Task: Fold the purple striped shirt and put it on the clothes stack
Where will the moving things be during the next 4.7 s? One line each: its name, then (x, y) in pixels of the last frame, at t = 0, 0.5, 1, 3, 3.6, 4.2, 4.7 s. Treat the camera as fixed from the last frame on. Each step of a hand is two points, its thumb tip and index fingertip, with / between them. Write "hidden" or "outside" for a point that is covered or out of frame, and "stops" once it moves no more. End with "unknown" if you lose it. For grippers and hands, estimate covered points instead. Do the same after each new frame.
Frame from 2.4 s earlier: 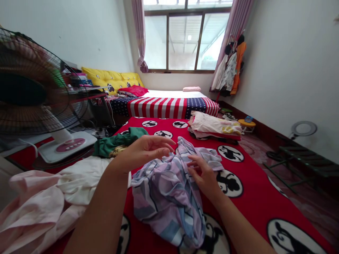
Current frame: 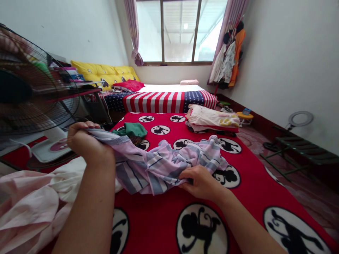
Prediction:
purple striped shirt: (159, 166) (174, 179) (170, 191) (177, 184) (175, 196) (181, 191) (178, 179)
left hand: (89, 128)/(85, 128) (159, 130)/(160, 128) (158, 152)/(160, 146) (164, 137)/(161, 136) (196, 167)/(202, 162) (181, 156)/(177, 160) (150, 127)/(149, 126)
right hand: (183, 184)/(180, 183) outside (184, 172)/(180, 162) unknown

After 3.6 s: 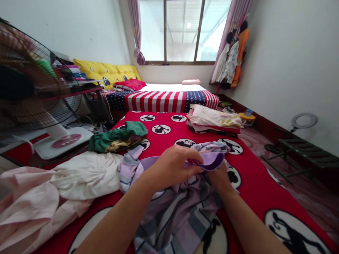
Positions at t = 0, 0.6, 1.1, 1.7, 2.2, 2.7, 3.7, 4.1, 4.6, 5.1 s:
purple striped shirt: (175, 196) (181, 191) (178, 178) (178, 189) (187, 203) (184, 169) (190, 175) stops
left hand: (197, 167)/(203, 162) (181, 156)/(177, 160) (151, 126)/(151, 125) (172, 163)/(171, 152) (172, 184)/(171, 182) (163, 115)/(163, 112) (172, 172)/(174, 162) stops
right hand: (201, 158)/(199, 152) (233, 148)/(232, 142) (208, 153)/(208, 151) (194, 168)/(199, 154) (198, 190)/(205, 191) (200, 122)/(201, 123) (209, 169)/(205, 167) stops

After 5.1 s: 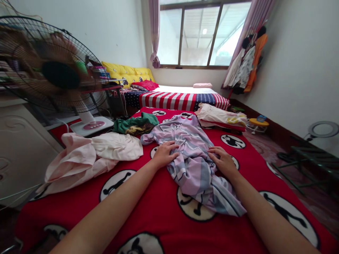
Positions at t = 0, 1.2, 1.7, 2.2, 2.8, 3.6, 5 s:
purple striped shirt: (192, 157) (191, 158) (190, 155) (187, 151) (182, 141) (179, 133) (189, 138)
left hand: (178, 153)/(180, 147) (178, 153)/(179, 147) (164, 139)/(165, 141) (170, 161)/(167, 162) (142, 134)/(140, 131) (141, 131)/(141, 126) (186, 149)/(189, 133)
right hand: (208, 153)/(207, 153) (209, 153)/(206, 153) (219, 152)/(220, 150) (208, 168)/(204, 153) (243, 135)/(249, 130) (199, 145)/(198, 145) (178, 178)/(173, 177)

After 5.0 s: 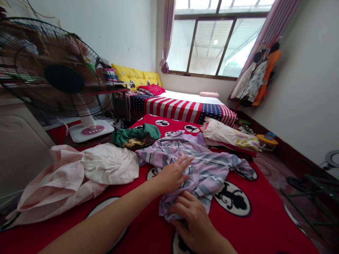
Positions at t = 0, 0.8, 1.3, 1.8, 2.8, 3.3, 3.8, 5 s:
purple striped shirt: (193, 166) (181, 166) (186, 178) (186, 198) (189, 175) (183, 170) (184, 172) (178, 181)
left hand: (188, 177)/(194, 157) (120, 142)/(119, 139) (121, 146)/(120, 145) (125, 214)/(133, 208) (183, 138)/(177, 132) (180, 129)/(177, 132) (182, 138)/(184, 127) (177, 170)/(177, 161)
right hand: (176, 219)/(170, 217) (215, 187)/(211, 177) (247, 205)/(241, 198) outside/(240, 252) (207, 148)/(208, 146) (199, 141)/(199, 141) (194, 139)/(198, 129) (186, 163)/(186, 157)

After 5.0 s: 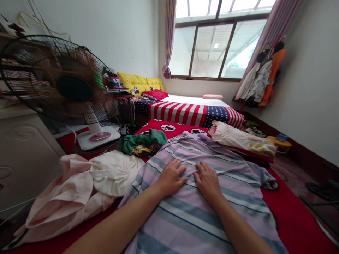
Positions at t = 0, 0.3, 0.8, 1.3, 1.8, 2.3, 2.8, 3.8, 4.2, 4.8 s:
purple striped shirt: (192, 194) (192, 194) (192, 194) (192, 194) (192, 186) (193, 186) (192, 184) (192, 184) (195, 180) (194, 177)
green shirt with yellow print: (142, 143) (139, 143) (140, 140) (134, 152) (120, 155) stops
left hand: (188, 179)/(188, 168) (157, 144)/(161, 131) (146, 140)/(148, 131) (149, 151)/(145, 148) (174, 149)/(166, 151) (163, 133)/(159, 133) (173, 135)/(169, 128) (183, 154)/(176, 146) (184, 152)/(177, 146) (184, 150)/(179, 143)
right hand: (197, 171)/(196, 164) (197, 172)/(196, 165) (197, 172)/(196, 165) (197, 172)/(196, 165) (196, 173)/(195, 165) (196, 173)/(195, 166) (196, 173)/(195, 166) (200, 170)/(199, 163) (201, 139)/(199, 137) (199, 138)/(199, 135)

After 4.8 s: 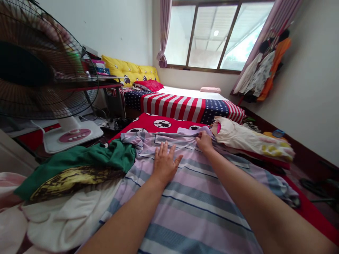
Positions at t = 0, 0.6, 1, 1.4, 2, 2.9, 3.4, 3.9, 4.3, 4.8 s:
purple striped shirt: (193, 189) (191, 191) (193, 190) (202, 215) (202, 215) (201, 238) (201, 251) outside (204, 226) (210, 225)
left hand: (181, 154)/(175, 145) (182, 159)/(184, 158) (186, 164)/(185, 152) (187, 163)/(180, 150) (186, 163)/(180, 151) (165, 219)/(174, 194) outside outside (154, 173)/(156, 163) unknown
right hand: (199, 137)/(199, 133) (178, 138)/(178, 131) (179, 139)/(180, 128) (243, 173)/(251, 165) outside/(309, 251) unknown

